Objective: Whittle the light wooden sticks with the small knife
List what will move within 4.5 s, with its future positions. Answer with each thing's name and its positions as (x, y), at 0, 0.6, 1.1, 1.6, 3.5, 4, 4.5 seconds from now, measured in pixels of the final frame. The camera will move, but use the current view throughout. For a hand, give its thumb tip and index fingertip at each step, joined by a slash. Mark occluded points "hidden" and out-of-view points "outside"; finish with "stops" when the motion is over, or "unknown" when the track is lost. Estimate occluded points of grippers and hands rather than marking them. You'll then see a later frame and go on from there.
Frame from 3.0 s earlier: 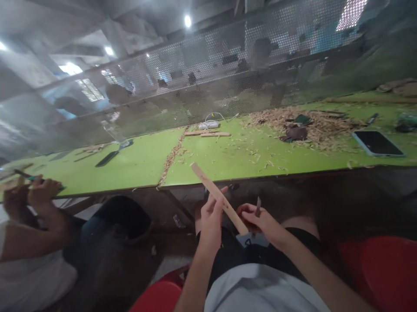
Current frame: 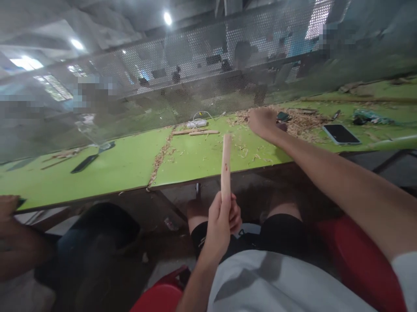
light wooden stick: (225, 187) (226, 187) (219, 182) (226, 195) (229, 131) (228, 127) (228, 127)
small carving knife: (251, 119) (234, 186) (233, 168) (233, 152) (249, 120) (251, 117) (251, 121)
left hand: (235, 194)/(235, 203) (231, 185)/(233, 197) (227, 181)/(226, 194) (237, 193)/(235, 207) (226, 138)/(221, 145) (213, 135)/(213, 136) (212, 137)/(213, 139)
right hand: (248, 120)/(247, 128) (234, 181)/(232, 185) unknown

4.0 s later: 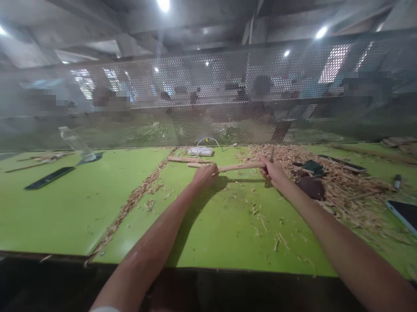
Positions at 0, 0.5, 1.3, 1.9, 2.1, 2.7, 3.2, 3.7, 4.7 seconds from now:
light wooden stick: (238, 166) (238, 168) (237, 164) (237, 164) (236, 163) (237, 164) (231, 162) (218, 181) (226, 190)
small carving knife: (271, 162) (272, 167) (275, 167) (275, 167) (274, 167) (273, 168) (264, 177) (259, 173) (250, 165)
left hand: (217, 172)/(216, 173) (215, 175)/(215, 178) (223, 166)/(220, 161) (222, 165)/(217, 164) (220, 164)/(215, 159) (226, 165)/(223, 163) (224, 161)/(227, 162) (230, 171)/(225, 178) (240, 174)/(234, 188)
right hand: (258, 155)/(261, 164) (259, 160)/(261, 159) (261, 161)/(262, 159) (262, 162)/(264, 161) (260, 165)/(262, 163) (258, 168)/(265, 165) (254, 176)/(260, 176) unknown

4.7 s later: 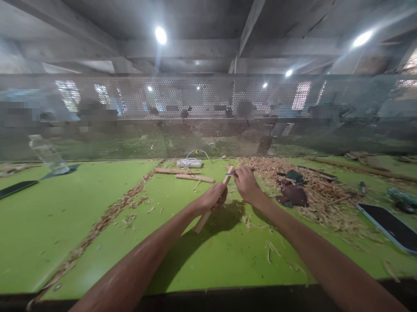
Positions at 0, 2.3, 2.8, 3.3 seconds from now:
small carving knife: (238, 174) (234, 178) stops

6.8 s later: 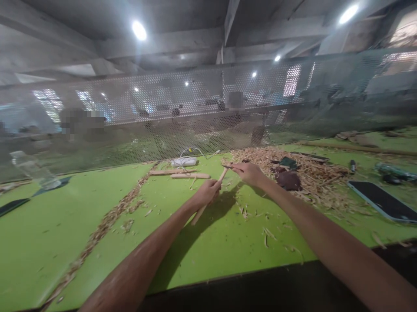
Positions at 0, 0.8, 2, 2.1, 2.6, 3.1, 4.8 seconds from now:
small carving knife: hidden (228, 174) (244, 164) (246, 163) (225, 173) (227, 173) (224, 174)

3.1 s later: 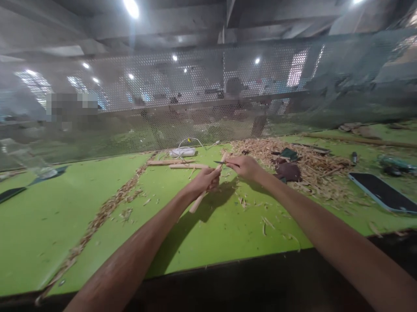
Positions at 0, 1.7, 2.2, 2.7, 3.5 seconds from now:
small carving knife: (227, 164) (224, 165) (244, 150) hidden hidden
left hand: (225, 168)/(215, 178) (221, 166)/(214, 175) (223, 167)/(217, 176) stops
right hand: (227, 164)/(222, 164) (222, 165)/(217, 164) (240, 150)/(238, 149) unknown

